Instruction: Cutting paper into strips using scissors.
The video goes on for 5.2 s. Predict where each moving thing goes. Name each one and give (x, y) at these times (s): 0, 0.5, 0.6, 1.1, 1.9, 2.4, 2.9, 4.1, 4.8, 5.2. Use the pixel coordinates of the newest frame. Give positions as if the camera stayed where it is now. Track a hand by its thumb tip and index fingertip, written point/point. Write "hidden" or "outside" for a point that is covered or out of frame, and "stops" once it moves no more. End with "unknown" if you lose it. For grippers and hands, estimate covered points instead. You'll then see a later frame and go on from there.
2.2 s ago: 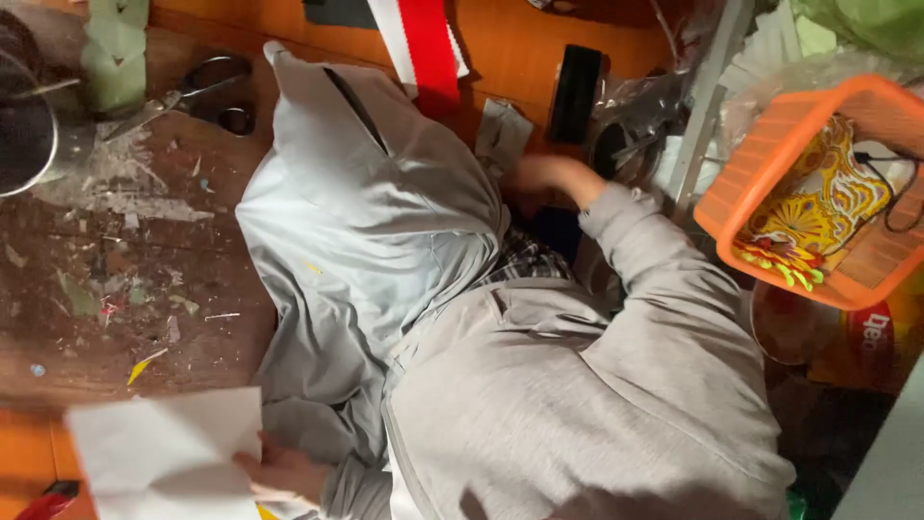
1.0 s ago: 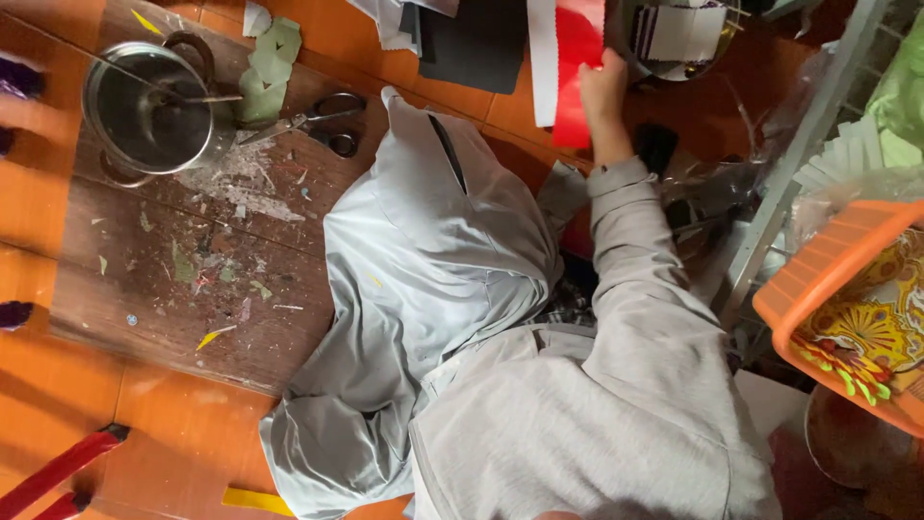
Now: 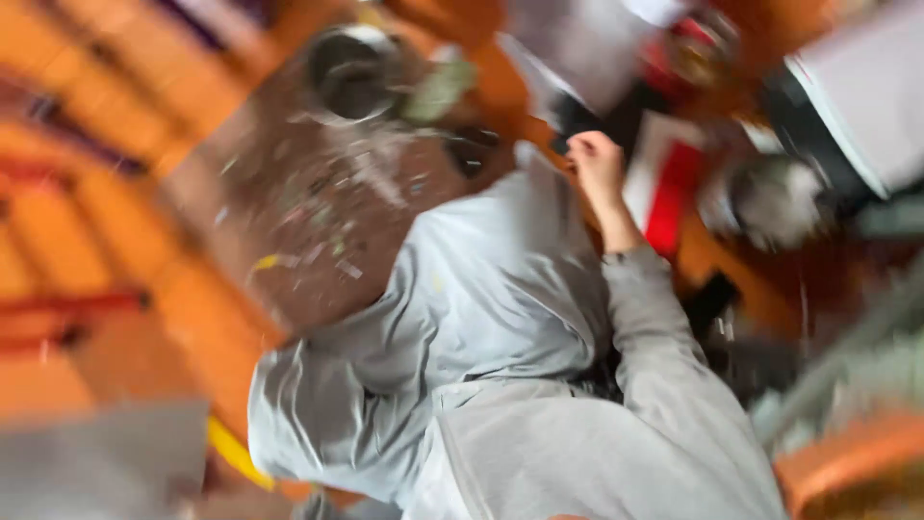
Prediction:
white paper sheet: (94, 469) outside (214, 478) (281, 376) stops
gold-handled scissors: hidden hidden hidden hidden hidden hidden hidden (278, 450) (256, 464) (225, 488)
left hand: (203, 463)/(188, 460) (258, 483)/(263, 469) (293, 433)/(293, 422) (322, 385)/(351, 374) (271, 437)/(270, 417) (264, 443)/(264, 421) (269, 437)/(267, 418) (284, 444)/(235, 458) (246, 482)/(221, 501) (213, 485)/(213, 501)
right hand: (568, 144)/(567, 148) (441, 227)/(433, 218) (443, 209)/(437, 204) (461, 210)/(457, 203) (459, 206)/(454, 199) (458, 204)/(454, 197) (456, 207)/(454, 200) (456, 206)/(454, 199) (447, 196)/(444, 191) (424, 210)/(419, 202)

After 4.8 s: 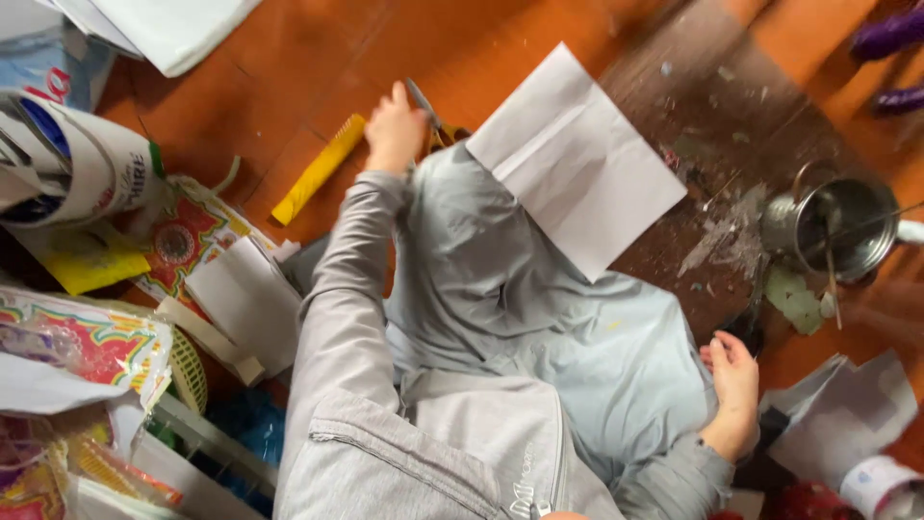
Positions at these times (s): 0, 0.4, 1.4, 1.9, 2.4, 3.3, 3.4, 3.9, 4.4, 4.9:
white paper sheet: (576, 160) (576, 160) (576, 160) (576, 160) (576, 160) (576, 160) (570, 210) (572, 200) (551, 164) (543, 132)
gold-handled scissors: (432, 120) (412, 88) (508, 273) (552, 290) (560, 307) (584, 319) (585, 319) (585, 321) (585, 325) (573, 326)
left hand: (414, 110)/(395, 81) (419, 77)/(396, 74) (527, 243)/(537, 243) (578, 250)/(598, 258) (579, 273)/(581, 281) (565, 268)/(557, 264) (566, 267)/(561, 262) (578, 243)/(578, 255) (572, 231)/(583, 234) (573, 215)/(572, 225)
right hand: (715, 338)/(715, 330) (702, 313)/(704, 303) outside (536, 323)/(545, 296) (541, 322)/(545, 300) (582, 320)/(574, 317) (582, 320)/(575, 316) (581, 328)/(575, 325) (571, 337)/(579, 324) (563, 323)/(561, 324)

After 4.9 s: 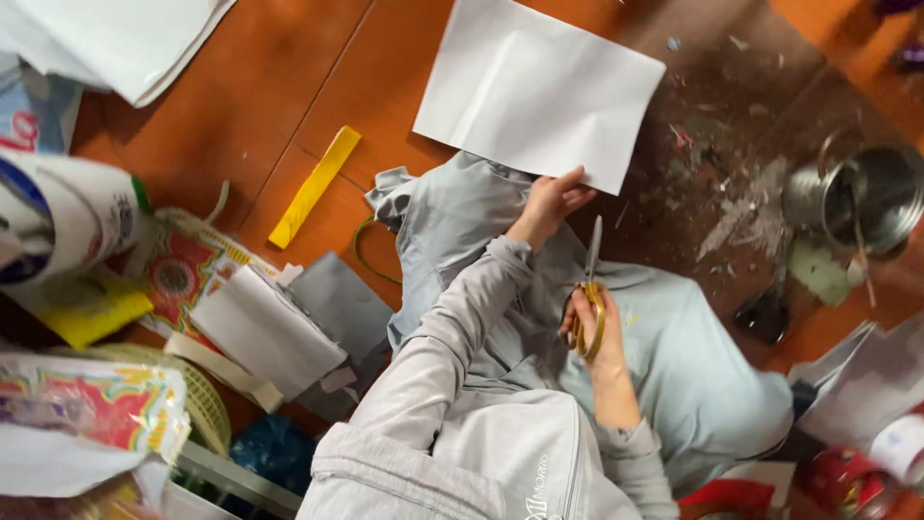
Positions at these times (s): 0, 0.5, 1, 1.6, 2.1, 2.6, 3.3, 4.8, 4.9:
white paper sheet: (539, 90) (647, 71) (676, 81) (679, 91) (683, 107) (686, 114) (697, 121) (739, 127) (737, 125)
gold-handled scissors: (589, 293) (582, 250) (588, 236) (587, 241) (593, 233) (583, 231) (590, 220) (619, 185) (621, 183)
left hand: (580, 171)/(580, 182) (581, 180)/(581, 189) (578, 180)/(580, 186) (577, 182)/(577, 187) (573, 192)/(575, 201) (570, 188)/(568, 194) (571, 191)/(570, 195) stops
right hand: (579, 292)/(576, 293) (587, 242)/(572, 237) (591, 225)/(577, 227) (588, 226)/(575, 229) (598, 219)/(577, 222) (591, 213)/(569, 216) (595, 203)/(577, 207) (630, 158)/(608, 165) (635, 156)/(613, 162)

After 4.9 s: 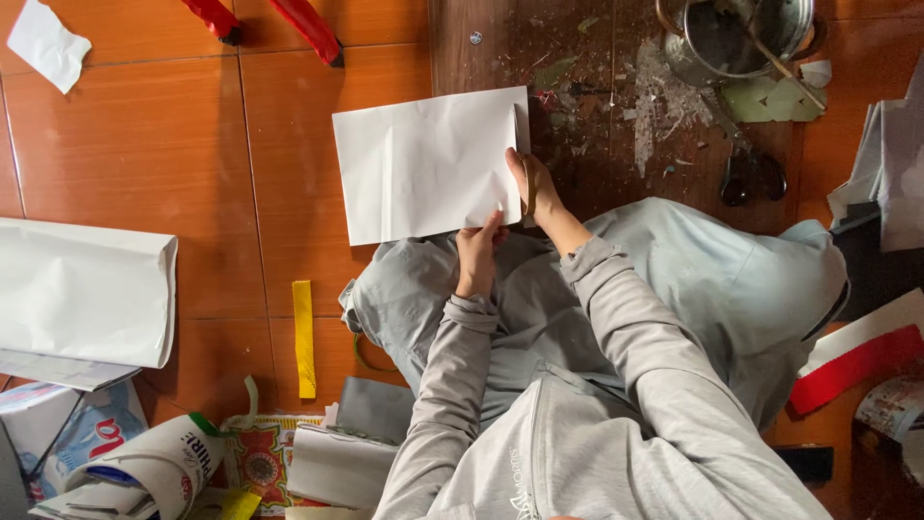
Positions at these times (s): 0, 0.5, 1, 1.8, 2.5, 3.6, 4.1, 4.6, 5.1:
white paper sheet: (432, 165) (429, 166) (412, 162) (415, 157) (421, 154) (428, 151) (428, 151) (425, 155) (423, 158)
gold-handled scissors: (524, 170) (524, 146) (543, 215) (522, 236) (523, 243) (526, 224) (527, 225) (520, 205) (517, 189)
left hand: (498, 212)/(501, 215) (499, 213)/(503, 217) (489, 198)/(492, 202) (492, 193)/(495, 198) (490, 193)/(494, 199) (491, 196)/(493, 195) (489, 196)/(491, 195) (492, 199)/(492, 198) (492, 203)/(492, 203)
right hand: (511, 146)/(508, 158) (510, 128)/(508, 140) (534, 201)/(531, 213) (505, 230)/(514, 241) (510, 231)/(511, 247) (514, 208)/(507, 218) (515, 217)/(525, 198) (509, 193)/(499, 201) (503, 169)/(494, 181)

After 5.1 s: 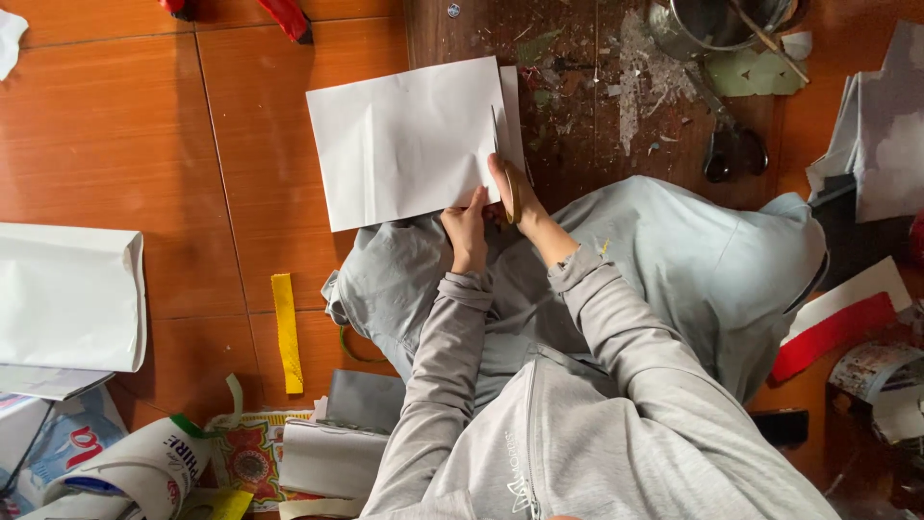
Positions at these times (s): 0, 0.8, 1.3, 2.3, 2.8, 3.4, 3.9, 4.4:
white paper sheet: (407, 143) (409, 147) (409, 145) (392, 153) stops
gold-handled scissors: (505, 173) (502, 147) (498, 132) (500, 196) (493, 181) (508, 234) (497, 231) (498, 227)
left hand: (480, 188)/(480, 188) (482, 190)/(482, 191) (482, 189)/(485, 193) (461, 187)/(465, 187) (454, 185)/(458, 187) stops
right hand: (491, 152)/(482, 165) (491, 128)/(483, 140) (481, 115)/(482, 129) (479, 209)/(491, 189) (474, 186)/(485, 164) (492, 243)/(497, 220) stops

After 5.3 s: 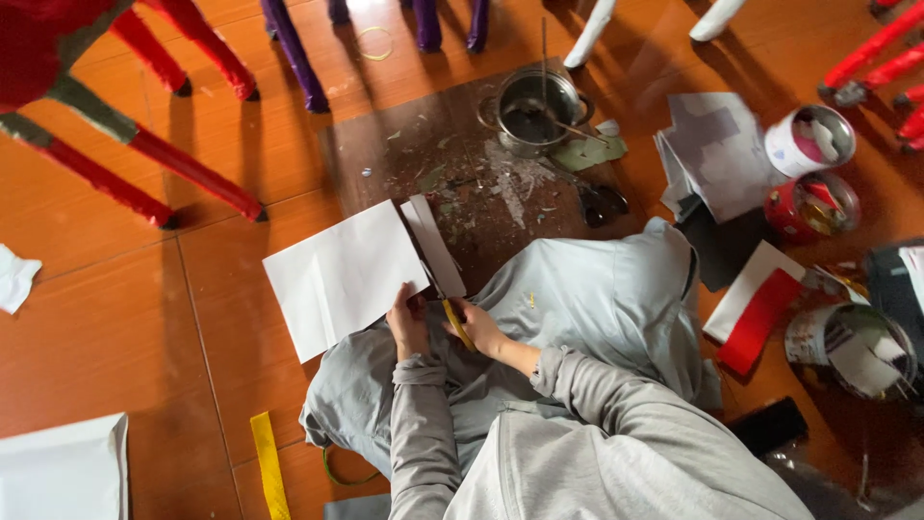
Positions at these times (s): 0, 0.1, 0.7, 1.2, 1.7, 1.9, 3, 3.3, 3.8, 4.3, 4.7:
white paper sheet: (345, 279) (345, 279) (345, 273) (329, 267) (330, 267) (330, 268) (347, 265) stops
gold-handled scissors: (449, 311) (448, 309) (449, 305) (460, 314) (438, 311) (434, 307) (441, 299) (436, 297) (436, 286) (427, 273) (422, 262)
left hand: (401, 284)/(407, 288) (402, 284)/(407, 288) (401, 279)/(408, 281) (387, 279)/(389, 280) (399, 275)/(402, 276) stops
right hand: (442, 323)/(448, 298) (442, 322)/(447, 297) (441, 321)/(446, 298) (444, 302)/(442, 311) (424, 306)/(429, 313) (419, 301)/(426, 310) (424, 286)/(428, 301) (417, 282)/(421, 296) (422, 274)/(425, 284) (409, 255)/(413, 267) (404, 249)/(409, 258)

